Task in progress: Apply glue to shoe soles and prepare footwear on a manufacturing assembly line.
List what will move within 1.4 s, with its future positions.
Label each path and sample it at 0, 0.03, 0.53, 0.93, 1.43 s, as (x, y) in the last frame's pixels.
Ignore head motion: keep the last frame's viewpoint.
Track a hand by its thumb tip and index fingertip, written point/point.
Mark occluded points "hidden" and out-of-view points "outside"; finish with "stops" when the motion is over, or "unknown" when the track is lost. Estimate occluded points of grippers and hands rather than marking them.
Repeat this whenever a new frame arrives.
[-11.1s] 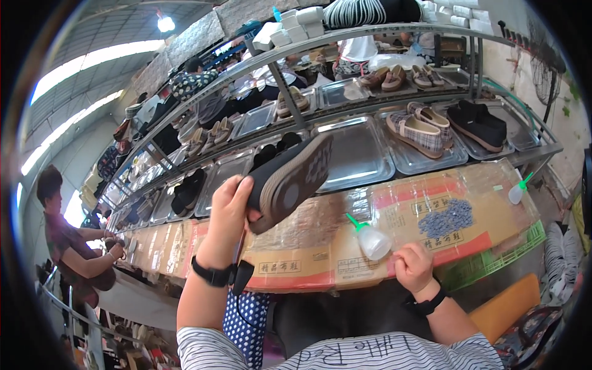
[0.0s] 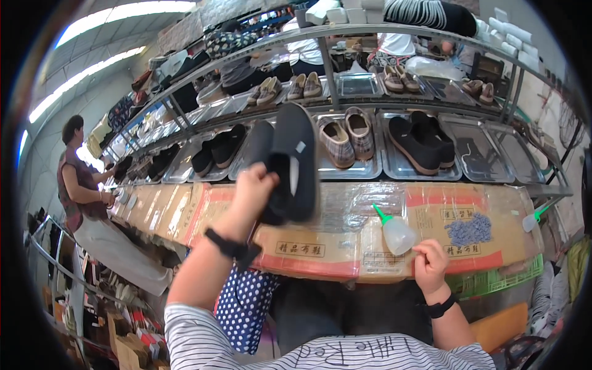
pair of black slip-on shoes: (282, 166) (278, 152) (298, 132) stops
pair of black slip-on shoes: (421, 142) (421, 142) (421, 142) (411, 135) (333, 162)
left hand: (272, 178)/(268, 179) (266, 160)/(261, 161) (424, 146)/(420, 136) (439, 159)/(424, 150) (279, 131)/(317, 130)

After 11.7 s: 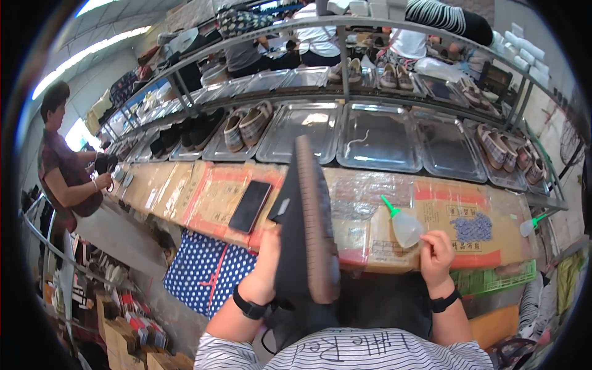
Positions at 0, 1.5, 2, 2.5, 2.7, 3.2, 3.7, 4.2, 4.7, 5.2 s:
pair of black slip-on shoes: (303, 227) (293, 122) stops
right hand: (428, 243)/(424, 238) (431, 242)/(431, 236) (433, 241)/(431, 237) (444, 237)/(441, 233) (445, 250)/(440, 248) (422, 263)/(411, 260) (419, 265)/(410, 263) (423, 265)/(412, 263) (421, 273)/(415, 270) (429, 272)/(420, 270)

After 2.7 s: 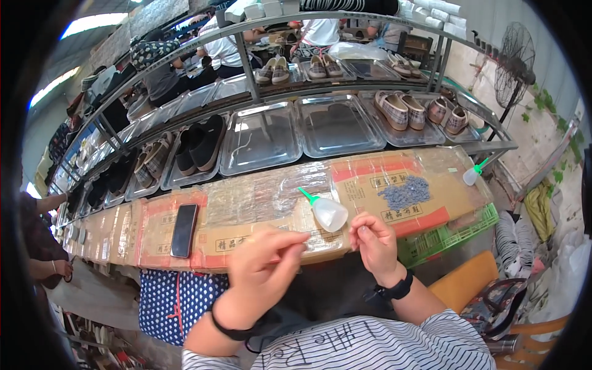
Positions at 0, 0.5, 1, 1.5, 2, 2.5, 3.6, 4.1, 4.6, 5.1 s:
left hand: (299, 246)/(304, 236) (318, 249)/(318, 240) (320, 248)/(319, 246) (320, 247)/(325, 247) (326, 258)/(327, 255) (329, 255)/(329, 254) (352, 250)/(353, 246) (362, 247)/(361, 247) (377, 243)/(378, 238) (381, 242)/(379, 244)
right hand: (360, 228)/(352, 227) (335, 246)/(324, 246) (333, 249)/(325, 249) (339, 248)/(328, 249) (337, 256)/(331, 255) (344, 254)/(335, 254) (365, 250)/(356, 250) (380, 235)/(370, 242) (384, 236)/(378, 244) (388, 238)/(385, 245)

